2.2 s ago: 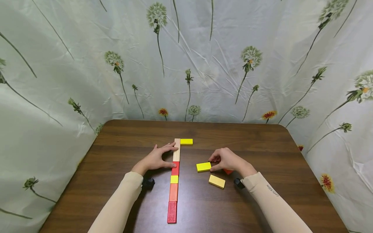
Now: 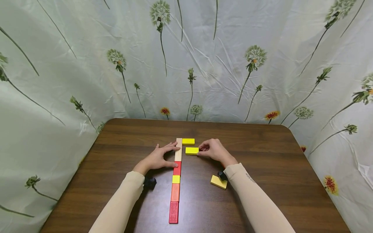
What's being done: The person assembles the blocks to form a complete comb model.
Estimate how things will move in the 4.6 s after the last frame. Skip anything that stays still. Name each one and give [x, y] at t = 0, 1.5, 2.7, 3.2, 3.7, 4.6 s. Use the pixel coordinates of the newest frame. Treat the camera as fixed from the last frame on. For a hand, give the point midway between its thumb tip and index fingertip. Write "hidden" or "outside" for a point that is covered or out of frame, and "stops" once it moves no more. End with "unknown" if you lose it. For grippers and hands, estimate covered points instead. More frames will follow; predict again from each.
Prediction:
right hand: [196, 153] [192, 153] [205, 153] [212, 155] [217, 158] [229, 168]

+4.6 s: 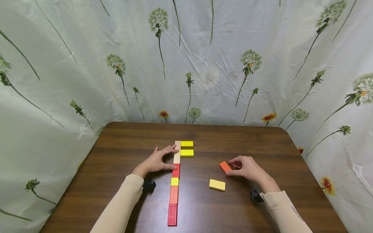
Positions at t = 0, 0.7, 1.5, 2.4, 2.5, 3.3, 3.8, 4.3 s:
orange block: [226, 168] [226, 168] [226, 169] [226, 166] [224, 165] [208, 159] [201, 160] [195, 160]
right hand: [226, 170] [228, 175] [227, 175] [230, 170] [228, 169] [212, 163] [204, 163] [198, 163]

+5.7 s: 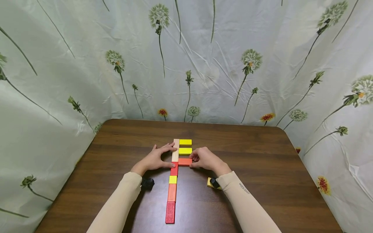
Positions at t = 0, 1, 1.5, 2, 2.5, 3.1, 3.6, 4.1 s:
right hand: [188, 165] [198, 165] [207, 170] [213, 178] [217, 182] [220, 186] stops

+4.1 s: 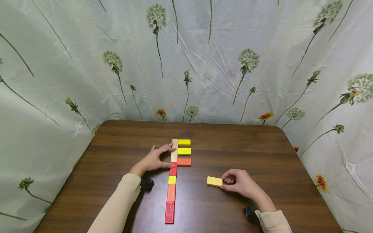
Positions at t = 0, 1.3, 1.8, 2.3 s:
pale yellow block: [214, 182] [192, 174] [186, 174] [184, 173]
right hand: [221, 185] [197, 177] [191, 176] [188, 176]

